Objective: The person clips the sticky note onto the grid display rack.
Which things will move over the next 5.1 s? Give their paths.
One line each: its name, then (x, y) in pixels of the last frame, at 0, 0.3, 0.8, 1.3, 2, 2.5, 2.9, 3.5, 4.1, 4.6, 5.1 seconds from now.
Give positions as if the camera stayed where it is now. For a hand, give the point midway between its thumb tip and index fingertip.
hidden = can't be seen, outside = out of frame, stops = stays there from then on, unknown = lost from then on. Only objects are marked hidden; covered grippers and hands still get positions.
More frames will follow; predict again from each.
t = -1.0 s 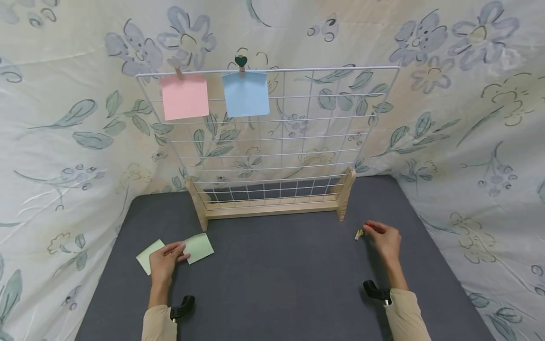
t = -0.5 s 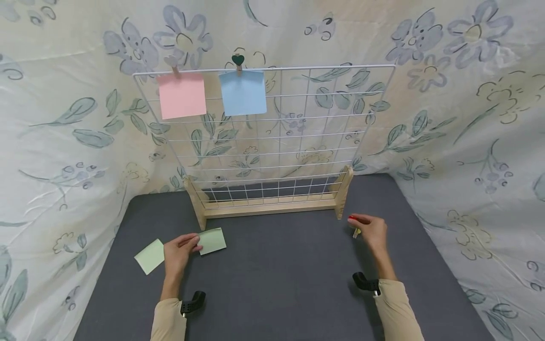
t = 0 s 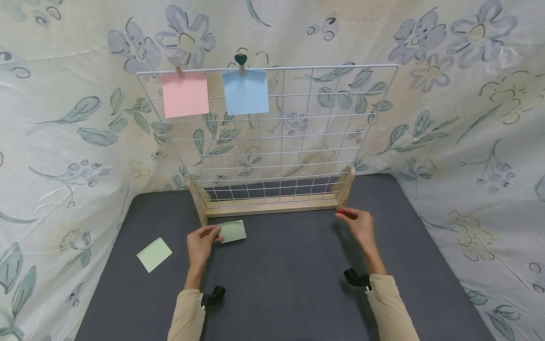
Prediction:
green sticky note: (232, 231) (243, 226) (256, 217) (264, 205) (278, 189) (285, 165) (293, 151) (307, 131) (301, 100) (300, 96) (301, 90)
red heart clothespin: (338, 213) (329, 212) (319, 201) (318, 191) (316, 170) (319, 152) (322, 141) (332, 118) (339, 69) (317, 55) (305, 57)
left hand: (220, 228) (232, 222) (245, 210) (254, 198) (268, 180) (272, 158) (281, 141) (293, 119) (286, 87) (284, 79) (285, 76)
right hand: (341, 212) (329, 210) (320, 199) (318, 188) (317, 168) (319, 149) (324, 137) (334, 112) (342, 60) (319, 43) (303, 48)

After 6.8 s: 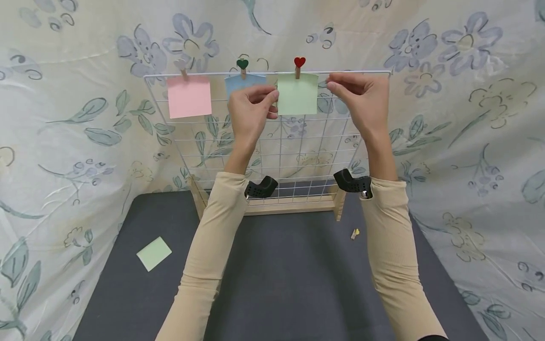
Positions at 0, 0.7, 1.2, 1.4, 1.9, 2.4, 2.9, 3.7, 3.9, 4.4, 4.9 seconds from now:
green sticky note: (154, 254) (154, 254) (154, 254) (154, 254) (154, 254) (154, 254) (156, 250) (163, 249) (165, 244) (183, 236) (209, 227)
yellow heart clothespin: (355, 233) (355, 233) (355, 233) (355, 233) (355, 233) (355, 233) (353, 230) (353, 232) (351, 230) (354, 217) (355, 203)
left hand: (280, 89) (274, 123) (243, 156) (235, 174) (210, 220) (174, 250) (138, 256) (146, 254) (150, 250) (168, 236) (195, 225)
right hand: (332, 77) (341, 123) (346, 162) (351, 178) (357, 218) (361, 229) (358, 229) (357, 231) (356, 229) (359, 215) (358, 201)

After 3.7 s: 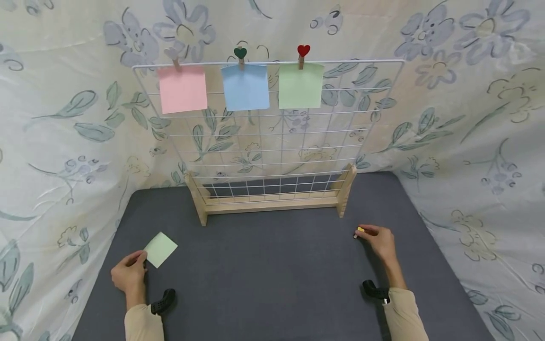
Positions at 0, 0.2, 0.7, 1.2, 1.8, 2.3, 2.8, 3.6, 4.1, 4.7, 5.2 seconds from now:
green sticky note: (160, 249) (162, 244) (180, 236) (207, 227) (241, 215) (272, 201) (299, 182) (341, 148) (362, 121) (364, 99) (363, 89)
yellow heart clothespin: (359, 232) (356, 230) (360, 218) (361, 203) (357, 192) (356, 177) (362, 162) (370, 128) (396, 86) (386, 48) (370, 48)
left hand: (144, 253) (147, 249) (166, 235) (193, 223) (229, 208) (261, 191) (286, 170) (325, 132) (344, 106) (349, 81) (347, 70)
right hand: (362, 229) (360, 227) (364, 214) (363, 200) (359, 187) (358, 172) (364, 156) (373, 122) (396, 78) (390, 39) (373, 39)

